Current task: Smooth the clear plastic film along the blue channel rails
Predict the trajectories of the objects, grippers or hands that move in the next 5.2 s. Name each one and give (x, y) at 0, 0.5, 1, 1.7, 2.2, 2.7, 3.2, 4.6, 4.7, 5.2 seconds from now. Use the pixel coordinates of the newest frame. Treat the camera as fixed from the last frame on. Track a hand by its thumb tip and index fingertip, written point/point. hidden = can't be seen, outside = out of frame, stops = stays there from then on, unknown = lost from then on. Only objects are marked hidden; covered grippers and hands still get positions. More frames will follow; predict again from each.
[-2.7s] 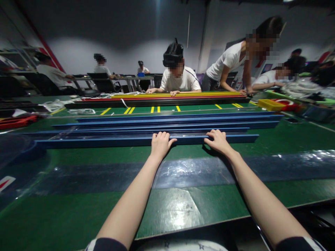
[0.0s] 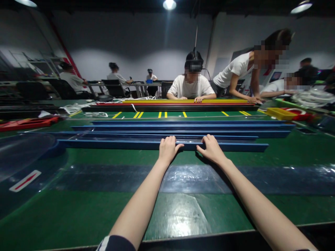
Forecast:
long blue channel rail with clear film: (160, 142) (160, 142) (160, 142) (171, 143) (171, 144) (171, 143) (171, 143) (172, 144) (172, 144) (175, 144)
right hand: (198, 146)/(201, 145) (197, 144)/(202, 145) (196, 144)/(202, 145) (209, 144)/(215, 145) (209, 144)/(214, 145) (209, 144)/(214, 145) (209, 144)/(214, 145) (192, 144)/(196, 144) (192, 144)/(196, 145) (198, 145)/(203, 145)

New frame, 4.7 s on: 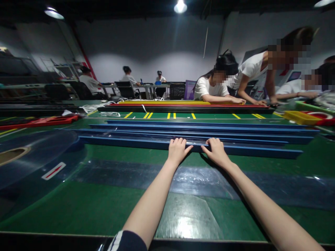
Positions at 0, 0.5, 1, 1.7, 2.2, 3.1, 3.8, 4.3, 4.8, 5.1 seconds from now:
long blue channel rail with clear film: (181, 144) (184, 144) (191, 145) stops
right hand: (202, 146)/(206, 146) (208, 147)/(213, 148) (217, 148)/(222, 148) (217, 147)/(220, 147) (213, 149)/(215, 148) stops

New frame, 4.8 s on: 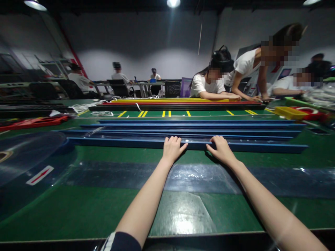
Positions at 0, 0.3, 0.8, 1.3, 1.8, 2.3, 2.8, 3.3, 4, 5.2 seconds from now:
long blue channel rail with clear film: (186, 143) (185, 143) (186, 143) (186, 143) (186, 143) (186, 143) (188, 143) (192, 143) stops

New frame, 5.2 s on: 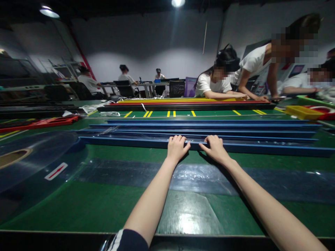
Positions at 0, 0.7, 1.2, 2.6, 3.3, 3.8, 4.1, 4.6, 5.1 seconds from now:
long blue channel rail with clear film: (200, 144) (210, 145) stops
right hand: (201, 144)/(205, 145) (219, 146)/(224, 147) (219, 146)/(224, 146) (213, 147)/(216, 146) (213, 147)/(216, 146) (213, 147)/(216, 146) (212, 147)/(216, 146) (213, 147)/(216, 146) (209, 146)/(211, 145)

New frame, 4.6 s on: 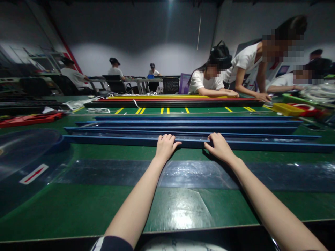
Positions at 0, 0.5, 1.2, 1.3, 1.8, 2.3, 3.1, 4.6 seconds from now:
long blue channel rail with clear film: (202, 142) (202, 142) (202, 141) (202, 141) (202, 141) (211, 142) stops
right hand: (205, 143)/(208, 143) (202, 143)/(204, 142) (197, 142)/(202, 142) (197, 142)/(202, 142) (197, 142)/(202, 142) (210, 142)/(215, 143) (210, 143)/(214, 143) (197, 143)/(200, 143)

